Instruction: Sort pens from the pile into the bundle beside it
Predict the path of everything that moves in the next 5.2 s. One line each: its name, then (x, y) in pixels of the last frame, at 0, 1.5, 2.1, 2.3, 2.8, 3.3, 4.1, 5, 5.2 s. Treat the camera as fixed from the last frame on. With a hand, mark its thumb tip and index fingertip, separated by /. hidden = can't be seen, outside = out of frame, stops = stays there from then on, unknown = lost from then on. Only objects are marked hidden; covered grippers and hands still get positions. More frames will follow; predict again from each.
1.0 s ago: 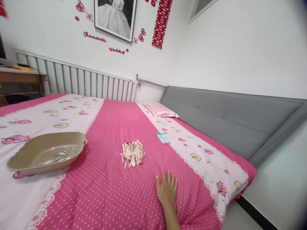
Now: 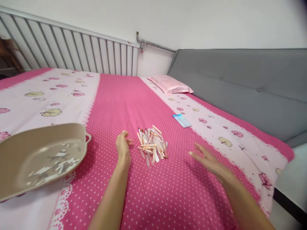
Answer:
pale pink pen barrel: hidden (140, 137) (128, 133) (127, 134) (125, 137) (125, 137) (140, 136) (145, 137) (145, 137)
white pen refill: hidden (141, 129) (141, 129) (141, 129) (141, 129) (140, 128) (169, 111) (154, 116) (151, 122)
left hand: (125, 131)/(129, 133) (145, 142)/(145, 143) (134, 136)/(131, 134) (133, 136)/(129, 135) (128, 139)/(122, 137) (128, 140)/(124, 136) (142, 138)/(140, 133) (145, 139)/(145, 134) (145, 139)/(146, 134)
right hand: (190, 150)/(194, 142) (164, 128)/(161, 126) (140, 140)/(138, 138) (140, 139)/(139, 135) (138, 145)/(138, 137) (143, 139)/(138, 131) (169, 113)/(165, 110) (157, 120)/(160, 106) (154, 122)/(156, 108)

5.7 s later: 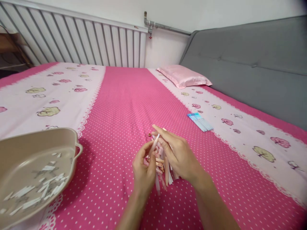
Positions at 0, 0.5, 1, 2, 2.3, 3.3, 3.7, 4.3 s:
pale pink pen barrel: (153, 148) (141, 145) (138, 144) (137, 144) (136, 144) (135, 144) (136, 145) (149, 145)
white pen refill: (155, 143) (141, 139) (138, 139) (136, 139) (135, 138) (135, 139) (135, 139) (148, 138)
peach pen top with brown end: hidden hidden hidden hidden hidden (154, 143) (154, 142) (165, 129)
left hand: (155, 152)/(152, 143) (143, 148)/(143, 140) (141, 149)/(139, 140) (140, 148)/(138, 140) (139, 148)/(138, 140) (139, 148)/(137, 140) (140, 148)/(138, 141) (153, 149)/(152, 142)
right hand: (161, 139)/(152, 125) (187, 131)/(182, 122) (170, 142)/(168, 138) (174, 139)/(172, 136) (176, 139)/(172, 135) (170, 139)/(165, 137) (156, 145)/(155, 137) (164, 134)/(166, 119)

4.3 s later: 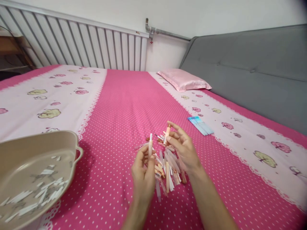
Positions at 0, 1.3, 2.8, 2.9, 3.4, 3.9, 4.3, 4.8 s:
pale pink pen barrel: (150, 149) (162, 155) (161, 164) stops
white pen refill: (151, 142) (164, 147) hidden hidden hidden hidden hidden hidden
peach pen top with brown end: (167, 134) (171, 132) (165, 138) (165, 138) (166, 138) (164, 139) stops
left hand: (155, 154)/(153, 145) (163, 159)/(165, 151) (163, 156)/(169, 156) (163, 155)/(170, 155) (167, 157)/(166, 157) (166, 157)/(168, 157) stops
right hand: (166, 138)/(167, 123) (169, 138)/(172, 120) (163, 145)/(160, 133) (164, 145)/(160, 133) (163, 148)/(160, 137) (167, 144)/(159, 132) (165, 149)/(159, 135) (168, 147)/(159, 132)

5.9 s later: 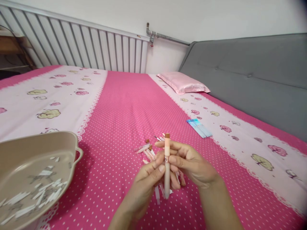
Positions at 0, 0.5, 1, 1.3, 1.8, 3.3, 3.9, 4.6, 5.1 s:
pale pink pen barrel: (167, 178) (164, 173) (156, 168) (138, 157) (140, 159) (145, 161) (157, 167) (166, 167) (167, 168)
peach pen top with brown end: (167, 146) (167, 145) (157, 142) (130, 136) (133, 136) (139, 138) (156, 142) (172, 148) (174, 149)
small brown pen topper: (147, 141) (147, 141) (147, 141) (147, 141) hidden hidden hidden (179, 133) (179, 135)
left hand: (166, 164)/(178, 176) (170, 162)/(173, 161) (164, 157)/(160, 160) (139, 148)/(139, 150) (142, 149)/(140, 150) (148, 150)/(147, 151) (164, 157)/(160, 159) (174, 164)/(170, 167) (174, 166)/(171, 168)
right hand: (168, 159)/(155, 144) (164, 159)/(156, 148) (155, 152)/(150, 143) (158, 142)/(156, 135) (147, 153)/(145, 143) (159, 141)/(158, 138) (173, 135)/(173, 128) (181, 134)/(182, 130) (180, 135)/(181, 131)

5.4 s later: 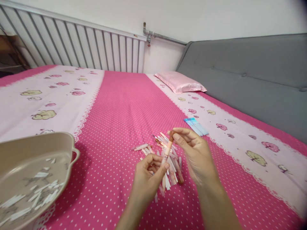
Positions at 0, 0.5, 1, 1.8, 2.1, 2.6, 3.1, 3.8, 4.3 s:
pale pink pen barrel: (163, 167) (161, 168) (156, 164) (139, 158) (137, 157) (131, 154) (151, 134) (190, 131) (195, 129)
peach pen top with brown end: (168, 148) (166, 147) (157, 142) (130, 136) (127, 137) (113, 138) (141, 116) (187, 118) (191, 120)
small brown pen topper: (172, 134) (169, 135) (157, 130) (126, 126) (121, 127) (104, 129) (136, 106) (187, 112) (189, 115)
left hand: (170, 163)/(166, 165) (169, 163)/(165, 165) (164, 158)/(159, 158) (142, 149)/(136, 149) (140, 149)/(133, 149) (133, 148)/(124, 148) (141, 148)/(133, 145) (148, 150)/(143, 149) (146, 149)/(142, 149)
right hand: (173, 135)/(174, 130) (170, 137)/(171, 131) (167, 138)/(167, 128) (143, 170)/(144, 166) (140, 169)/(142, 166) (133, 166)/(136, 160) (153, 144)/(154, 142) (191, 136)/(191, 136) (198, 136)/(199, 135)

